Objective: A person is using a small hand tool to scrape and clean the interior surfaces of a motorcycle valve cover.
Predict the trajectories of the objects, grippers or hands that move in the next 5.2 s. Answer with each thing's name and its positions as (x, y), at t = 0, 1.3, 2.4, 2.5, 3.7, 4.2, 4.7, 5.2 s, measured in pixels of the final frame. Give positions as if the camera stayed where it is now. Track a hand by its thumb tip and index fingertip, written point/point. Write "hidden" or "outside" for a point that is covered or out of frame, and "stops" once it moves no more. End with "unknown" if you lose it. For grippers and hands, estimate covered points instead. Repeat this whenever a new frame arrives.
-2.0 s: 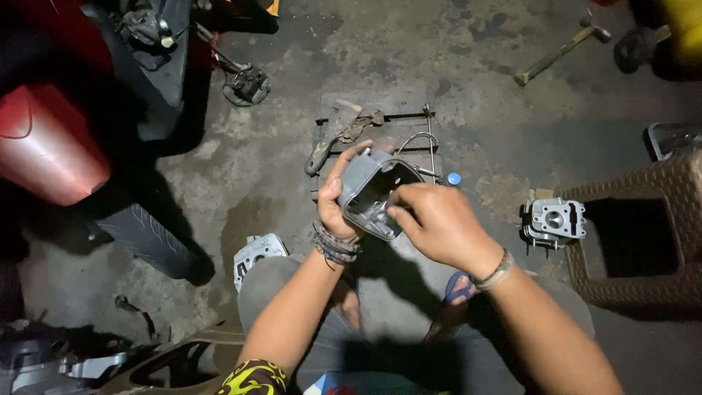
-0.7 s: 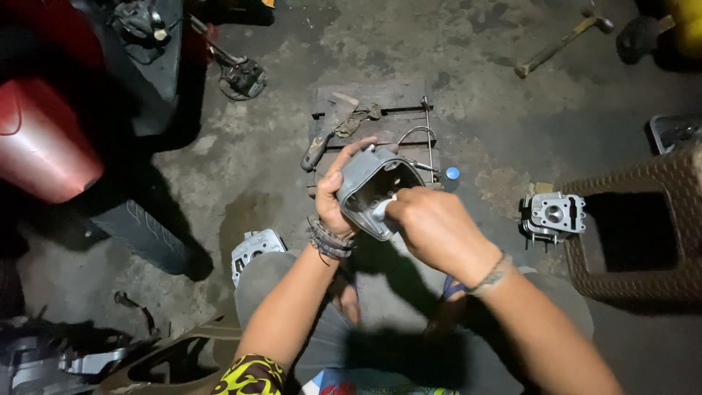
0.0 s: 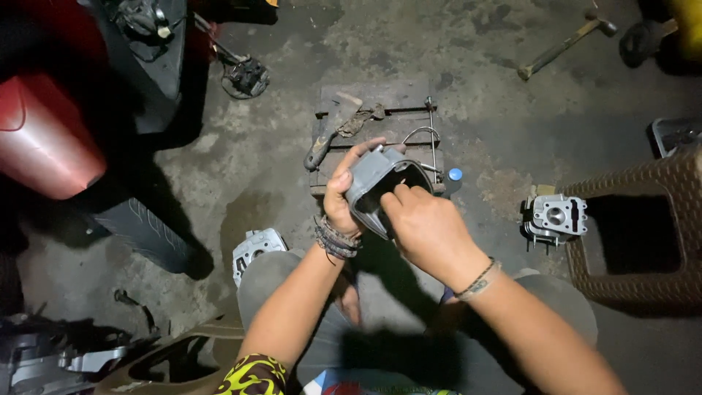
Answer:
left hand: (348, 177)/(381, 138) (353, 178)/(383, 138) (346, 153)/(367, 145) (348, 154)/(369, 143) (346, 155)/(365, 143) (342, 156)/(359, 136) stops
right hand: (399, 216)/(395, 210) (397, 215)/(393, 216) (422, 187)/(429, 188) (418, 196)/(428, 193) (420, 193)/(424, 188) (409, 186)/(416, 185) (415, 185)/(428, 188) (413, 185)/(418, 181)

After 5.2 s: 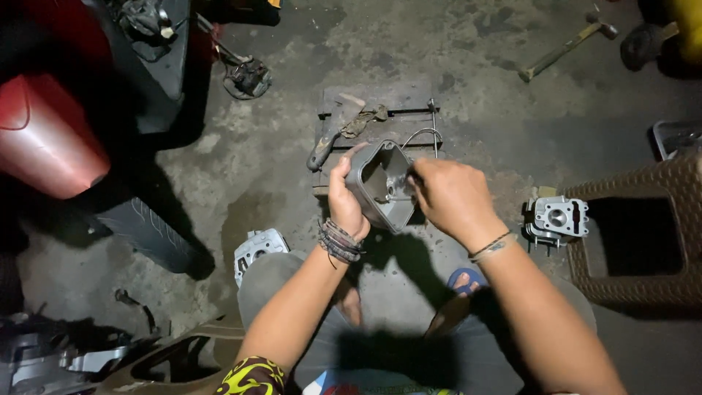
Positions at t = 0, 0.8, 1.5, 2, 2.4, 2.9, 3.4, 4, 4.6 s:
gray metal valve cover: (382, 185) (383, 184) (380, 181) (378, 183) (370, 175) (366, 174) (383, 187) (381, 186) (374, 175)
small metal scraping tool: (412, 177) (426, 179) (390, 198) (398, 193) (415, 174) (424, 175) (424, 184) (399, 190) (434, 183)
left hand: (347, 157)/(363, 139) (338, 162)/(348, 140) (341, 161)/(348, 141) (342, 161)/(352, 141) (333, 160)/(338, 138) (321, 158)/(329, 135) (348, 164)/(358, 138) (342, 161)/(354, 141) (331, 146)/(359, 138)
right hand: (417, 187)/(422, 183) (426, 187)/(431, 186) (405, 212)/(395, 200) (407, 201)/(399, 191) (424, 192)/(426, 185) (432, 186)/(439, 188) (429, 195)/(432, 192) (407, 197)/(408, 198) (428, 186)/(413, 172)

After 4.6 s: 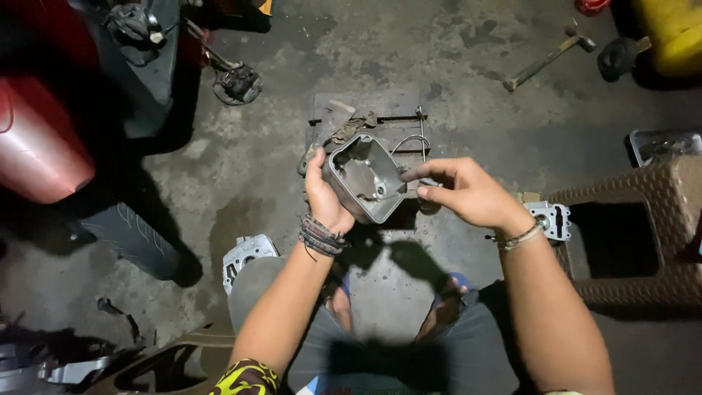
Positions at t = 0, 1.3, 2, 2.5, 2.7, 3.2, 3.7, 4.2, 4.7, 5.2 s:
gray metal valve cover: (364, 179) (406, 198) (436, 194) (424, 200) (414, 203) (417, 193) (423, 201) stops
small metal scraping tool: (422, 187) (411, 175) (449, 177) (436, 178) (421, 180) (444, 170) (443, 170) (453, 165) (435, 181) (450, 173)
left hand: (321, 151)/(349, 142) (387, 155)/(409, 159) (421, 158)/(445, 165) (405, 161)/(426, 163) (392, 165)/(410, 167) (383, 154)/(410, 159) (395, 160)/(420, 168) stops
right hand: (416, 189)/(402, 176) (417, 187)/(430, 171) (453, 188)/(468, 177) (443, 188)/(456, 175) (422, 189)/(434, 179) (438, 172)/(456, 161) (437, 176)/(450, 163) (445, 164)/(459, 161) (438, 182)/(449, 173) (447, 176)/(462, 170)

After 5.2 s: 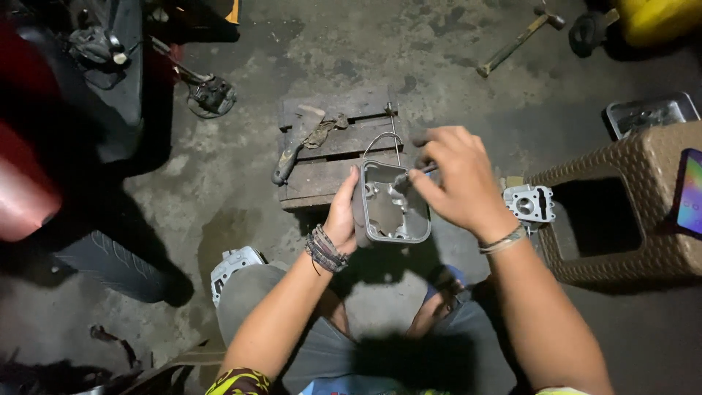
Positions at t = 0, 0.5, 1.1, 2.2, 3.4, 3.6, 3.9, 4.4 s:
gray metal valve cover: (393, 204) (393, 207) (397, 209) (387, 220) (388, 214) (388, 222) (386, 226) (374, 218)
small metal scraping tool: (415, 173) (431, 157) (415, 171) (451, 145) (419, 150) (432, 172) (406, 202) (378, 194)
left hand: (358, 167)/(388, 172) (361, 166)/(394, 178) (364, 172)/(405, 180) (360, 179)/(396, 187) (369, 183)/(400, 189) (374, 180)/(403, 186) (373, 184)/(400, 188) (356, 177)/(390, 194)
right hand: (412, 177)/(426, 169) (421, 164)/(431, 153) (411, 178)/(421, 166) (438, 147)/(445, 141) (418, 158)/(428, 154) (415, 174)/(428, 170) (398, 209)/(407, 201) (367, 231)/(387, 224)

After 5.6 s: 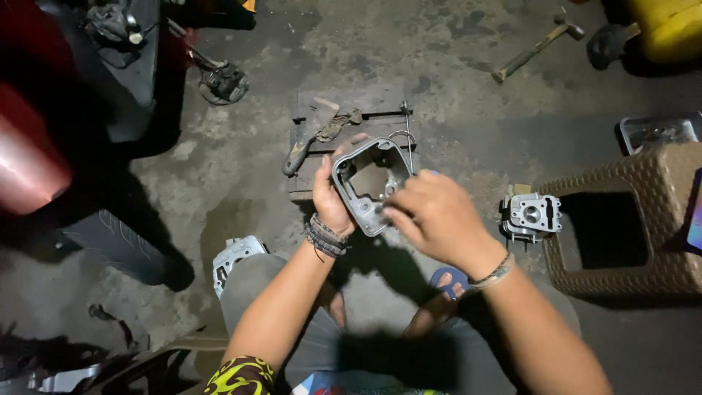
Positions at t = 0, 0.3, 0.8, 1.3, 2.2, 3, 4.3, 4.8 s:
small metal scraping tool: (389, 203) (375, 198) (368, 199) (381, 201) (386, 201) (378, 195) (390, 192) (418, 190)
left hand: (327, 153)/(364, 133) (314, 162)/(340, 129) (325, 164)/(351, 135) (325, 158)/(355, 133) (328, 158)/(354, 138) (324, 172)/(340, 137) (349, 172)/(363, 140) (347, 168)/(360, 136)
right hand: (389, 215)/(394, 208) (371, 216)/(369, 211) (373, 207)/(376, 199) (381, 221)/(390, 218) (397, 210)/(410, 216) (377, 216)/(375, 217) (404, 199)/(413, 198) (424, 190)/(439, 188)

